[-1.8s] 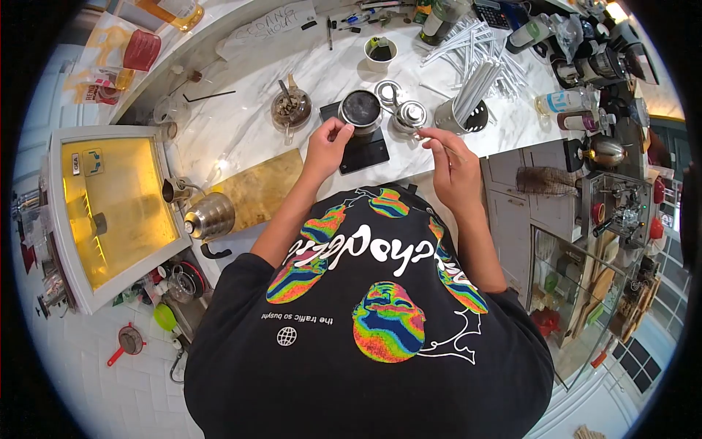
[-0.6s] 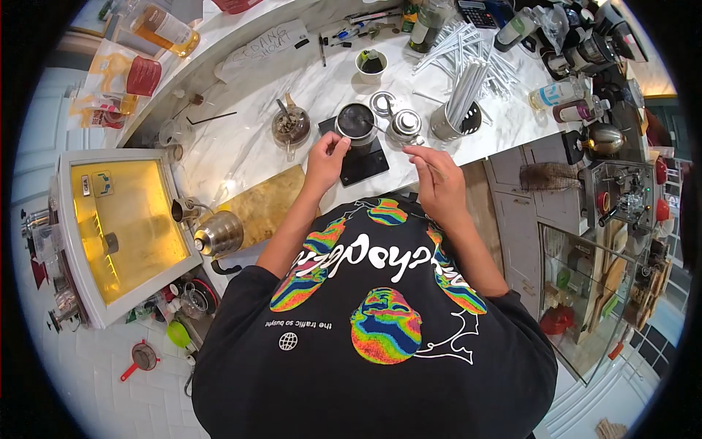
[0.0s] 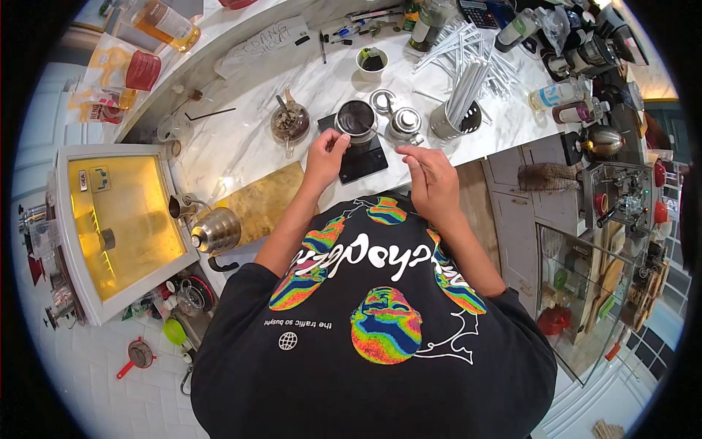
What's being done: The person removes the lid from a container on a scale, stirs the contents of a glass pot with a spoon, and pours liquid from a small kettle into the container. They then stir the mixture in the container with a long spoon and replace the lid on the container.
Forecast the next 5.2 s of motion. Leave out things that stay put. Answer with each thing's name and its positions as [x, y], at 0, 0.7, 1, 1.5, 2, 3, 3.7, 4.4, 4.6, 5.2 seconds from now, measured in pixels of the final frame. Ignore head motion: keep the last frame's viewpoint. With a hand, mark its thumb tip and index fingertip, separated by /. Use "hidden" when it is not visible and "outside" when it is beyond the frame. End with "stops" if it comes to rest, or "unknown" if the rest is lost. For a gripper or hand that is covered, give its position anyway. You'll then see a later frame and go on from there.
right hand: [412, 156]/[404, 148] [416, 156]/[409, 148] [420, 155]/[411, 146] [419, 154]/[409, 146] [416, 152]/[407, 145] [417, 146]/[410, 140] [419, 146]/[410, 141] [422, 143]/[415, 139] [414, 145]/[407, 141] [419, 141]/[412, 137]

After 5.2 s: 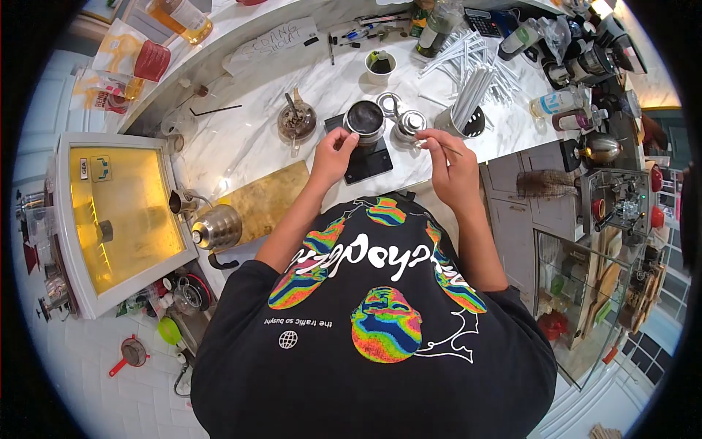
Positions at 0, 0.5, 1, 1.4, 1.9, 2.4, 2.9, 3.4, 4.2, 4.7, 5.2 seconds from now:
right hand: [430, 140]/[423, 136] [430, 141]/[423, 138] [437, 141]/[429, 138] [434, 139]/[427, 136] [432, 137]/[423, 135] [433, 137]/[424, 135] [429, 135]/[420, 133] [429, 130]/[419, 129] [430, 130]/[421, 129] [434, 127]/[424, 126] [437, 127]/[427, 126]

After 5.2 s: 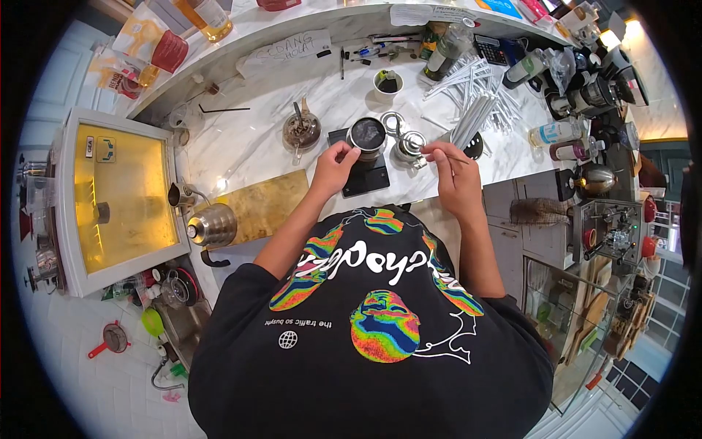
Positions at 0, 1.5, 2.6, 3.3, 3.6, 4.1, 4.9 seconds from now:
long metal stirring spoon: [418, 147] [425, 139] [434, 126] [427, 126] stops
right hand: [436, 149]/[427, 147] [441, 140]/[430, 141] [460, 118]/[441, 126] [451, 121]/[435, 130] [448, 123]/[434, 129] [447, 126]/[435, 133] [443, 130]/[434, 133]

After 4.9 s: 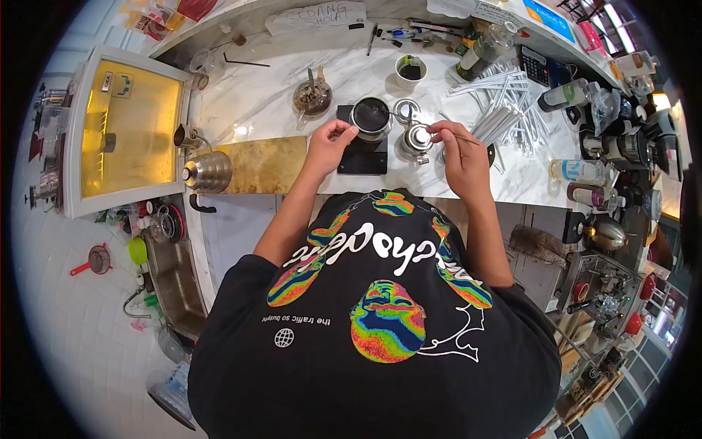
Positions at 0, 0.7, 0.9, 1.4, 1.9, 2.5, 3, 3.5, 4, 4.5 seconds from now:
long metal stirring spoon: [424, 125] [421, 131] [418, 128] [420, 129] [423, 132] [415, 136] [415, 135] [418, 130] [423, 130] [417, 128]
right hand: [444, 131]/[434, 131] [440, 143]/[431, 138] [435, 139]/[428, 133] [436, 138]/[430, 133] [438, 141]/[431, 134] [432, 146]/[424, 141] [430, 143]/[424, 139] [434, 140]/[427, 135] [440, 139]/[431, 135] [433, 140]/[426, 136]

